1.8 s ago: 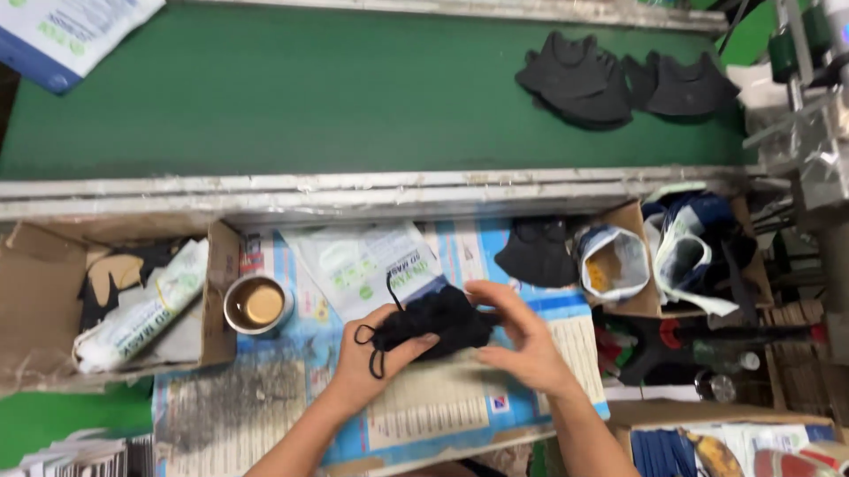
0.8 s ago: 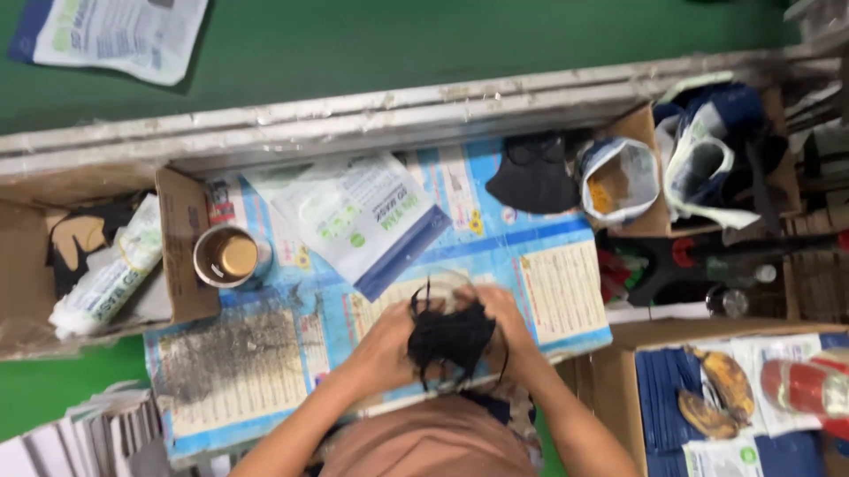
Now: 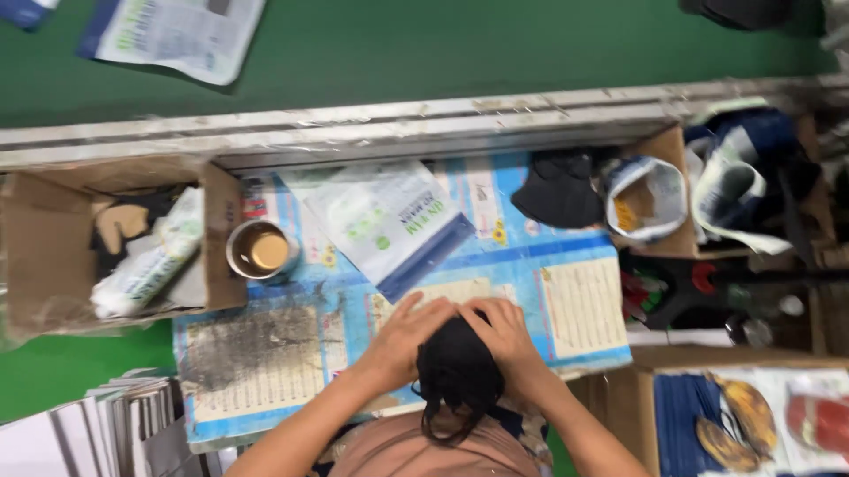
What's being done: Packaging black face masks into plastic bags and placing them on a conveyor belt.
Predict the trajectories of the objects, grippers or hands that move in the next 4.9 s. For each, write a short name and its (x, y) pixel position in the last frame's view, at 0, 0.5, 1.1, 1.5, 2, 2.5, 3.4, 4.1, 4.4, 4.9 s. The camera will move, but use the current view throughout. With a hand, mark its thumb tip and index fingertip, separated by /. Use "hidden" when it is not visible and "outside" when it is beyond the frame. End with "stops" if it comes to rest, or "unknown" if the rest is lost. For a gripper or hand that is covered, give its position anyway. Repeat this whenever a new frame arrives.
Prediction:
stack of black masks: (459, 367) (528, 266) (494, 264) (521, 289) hidden hidden hidden hidden hidden hidden
white and blue mask bag: (395, 225) (371, 220) (407, 229) (424, 248) (476, 310) (526, 388) (531, 374) outside (121, 22) (121, 22)
stack of black masks: (736, 12) (736, 12) (736, 12) (736, 12) (736, 12) (736, 12) (736, 12) (736, 12) outside (469, 207)
left hand: (446, 351)/(454, 308) (405, 271)/(406, 245) (441, 273)/(439, 265) (475, 304)/(474, 292) (517, 346)/(514, 332) (525, 366)/(524, 350) (520, 334)/(507, 333) (275, 163)/(281, 156) (394, 256)/(389, 252) (460, 237)/(443, 210)
right hand: (471, 361)/(463, 310) (492, 283)/(480, 279) (469, 288)/(465, 271) (489, 325)/(489, 301) (506, 329)/(503, 302) (520, 359)/(546, 321) (538, 369)/(546, 369) (536, 61)/outside outside (509, 242)/(510, 212)

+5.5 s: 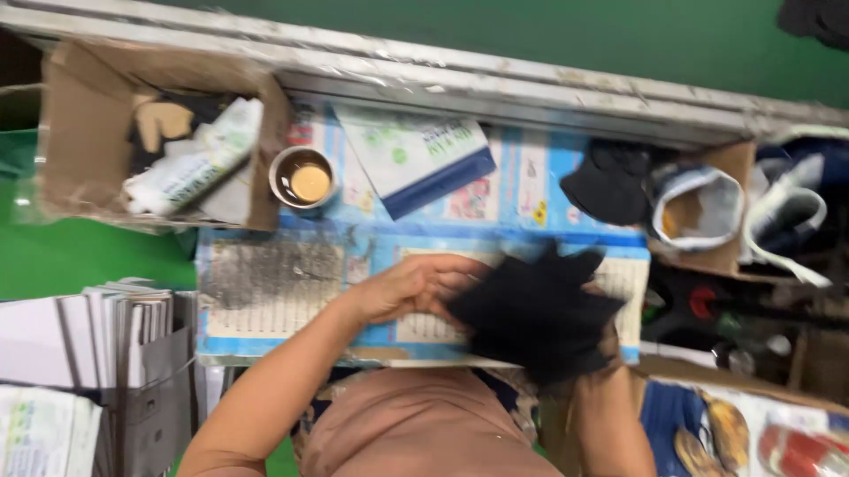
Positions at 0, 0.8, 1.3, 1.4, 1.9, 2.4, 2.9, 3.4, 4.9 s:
stack of black masks: (537, 315) (506, 344) (509, 364) (507, 369) (572, 279) (617, 325) (614, 365) (596, 436) hidden
white and blue mask bag: (418, 156) (418, 156) (418, 156) (418, 156) (436, 206) (466, 216) (496, 251) (497, 347) (521, 404)
left hand: (431, 283)/(486, 273) (462, 362)/(483, 321) (464, 369)/(510, 334) (473, 366)/(510, 339) (436, 246)/(443, 232) (453, 253)/(449, 251) (464, 297)/(461, 296) (480, 390)/(484, 369) (550, 406)/(536, 387)
right hand: (504, 369)/(515, 332) (499, 359)/(516, 307) (499, 353)/(503, 312) (504, 347)/(498, 310) (519, 290)/(515, 280) (504, 310)/(505, 289) (497, 330)/(488, 311) (507, 404)/(523, 358) (545, 405)/(548, 386)

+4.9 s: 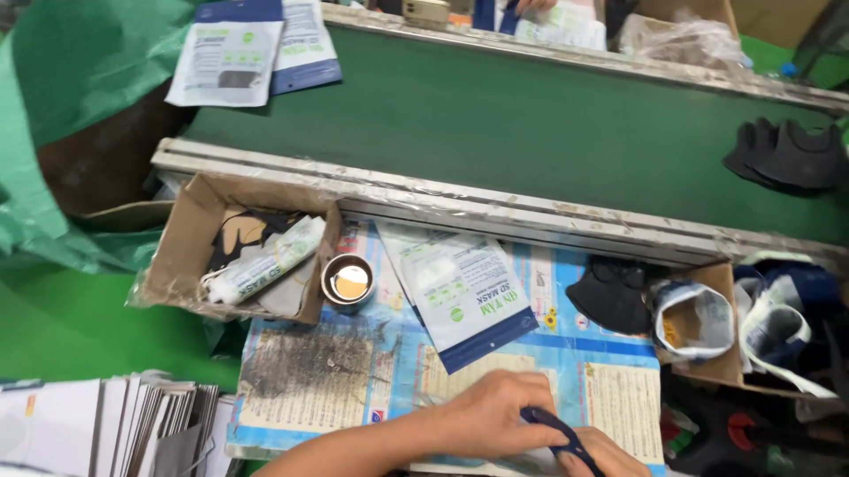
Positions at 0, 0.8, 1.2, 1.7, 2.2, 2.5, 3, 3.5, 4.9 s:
white and blue mask bag: (531, 444) (400, 136) (391, 57) stops
stack of black masks: (789, 156) (789, 156) (789, 156) (789, 156) (789, 156) (708, 115) (580, 214) (484, 381) (587, 391)
white and blue mask bag: (464, 298) (464, 298) (464, 298) (464, 298) (464, 298) (464, 298) (464, 298) (464, 298) (477, 313)
left hand: (558, 443)/(542, 427) (375, 194)/(366, 190) (457, 297)/(432, 256) (477, 320)/(455, 274) (468, 318)/(444, 282) (465, 316)/(438, 282) (480, 318)/(442, 270) (477, 392)/(486, 352) (501, 375)/(502, 361)
right hand: (558, 461)/(558, 441) (598, 385)/(593, 408) (585, 226)/(591, 220) (541, 169)/(562, 144) (549, 183)/(567, 146) (655, 145)/(711, 105) (599, 233)/(604, 213) (486, 404)/(497, 358) (558, 394)/(550, 382)

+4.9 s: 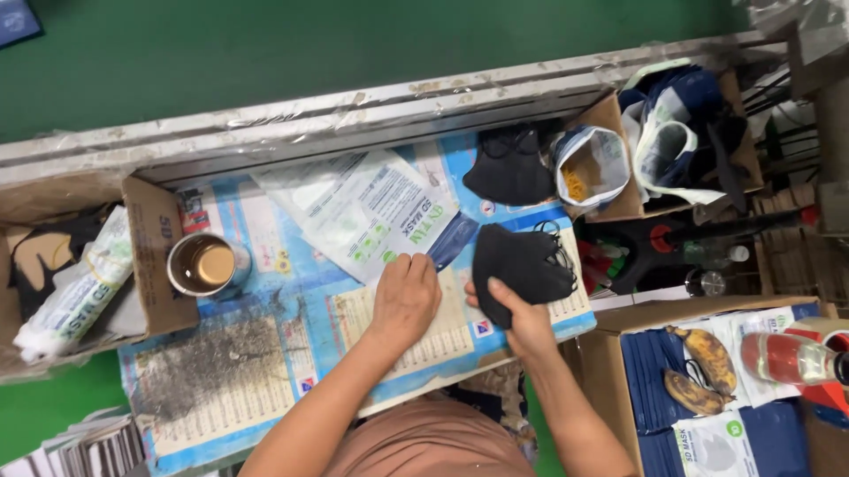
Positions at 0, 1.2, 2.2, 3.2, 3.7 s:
white and blue mask bag: (391, 223) (414, 233) (474, 361) (457, 343) (495, 303)
left hand: (432, 281)/(429, 267) (461, 290)/(457, 281) (496, 358)/(496, 329) (484, 335)/(473, 329) (461, 258)/(455, 247)
right hand: (493, 282)/(484, 270) (478, 298)/(473, 281) (501, 353)/(501, 337) (504, 344)/(505, 332) (598, 273)/(583, 276)

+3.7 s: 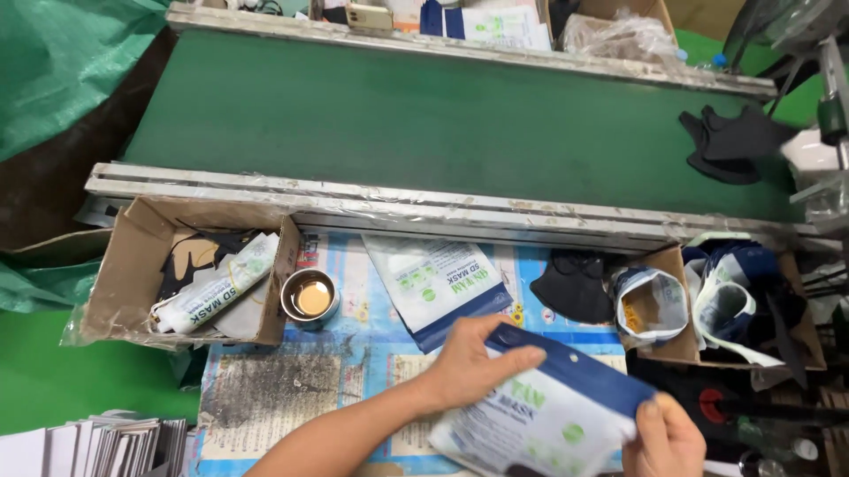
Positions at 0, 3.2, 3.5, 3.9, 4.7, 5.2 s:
stack of black masks: (736, 143) (736, 143) (736, 143) (736, 143) (660, 102) (502, 360)
right hand: (646, 406)/(630, 407) (527, 187)/(545, 176) (525, 189)/(541, 180) (527, 190)/(545, 173) (635, 140)/(647, 117) (517, 394)/(526, 332)

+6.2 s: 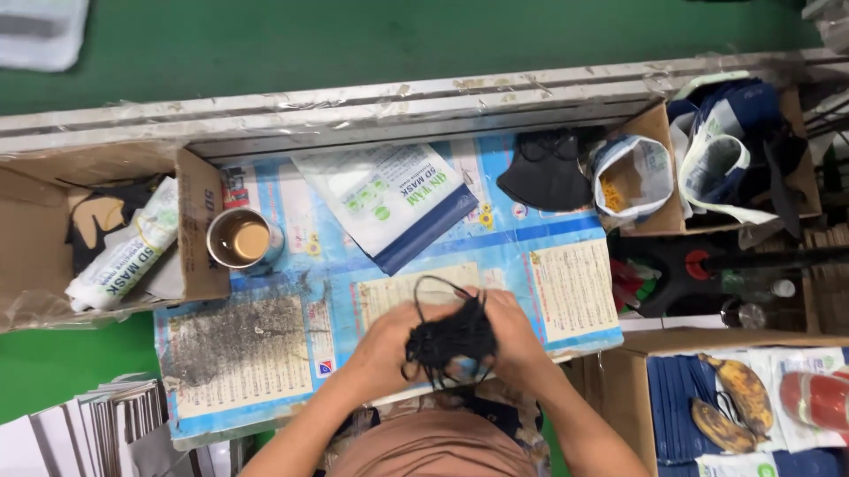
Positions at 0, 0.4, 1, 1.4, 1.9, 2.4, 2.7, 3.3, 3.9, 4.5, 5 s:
stack of black masks: (451, 338) (472, 387) (524, 272) (507, 274) (508, 271) (508, 295) (543, 288) (536, 309) (542, 305) hidden hidden
white and blue mask bag: (401, 205) (401, 205) (402, 220) (399, 221) (411, 218) (423, 244) (414, 232) (410, 240) (454, 241) (429, 349) (485, 357)
left hand: (450, 362)/(456, 310) (443, 370)/(479, 351) (429, 277)/(430, 270) (429, 269)/(431, 264) (447, 281)/(447, 264) (431, 270)/(429, 260) (451, 299)/(443, 282) (444, 294)/(444, 290) (495, 316)/(495, 306) (526, 378)/(523, 349) (508, 338)/(506, 332)
right hand: (451, 358)/(460, 295) (463, 345)/(448, 309) (494, 282)/(485, 272) (479, 300)/(476, 293) (469, 287)/(469, 272) (482, 308)/(482, 298) (513, 306)/(514, 302) (504, 319)/(510, 296) (494, 338)/(497, 309) (486, 362)/(479, 345) (515, 349)/(518, 333)

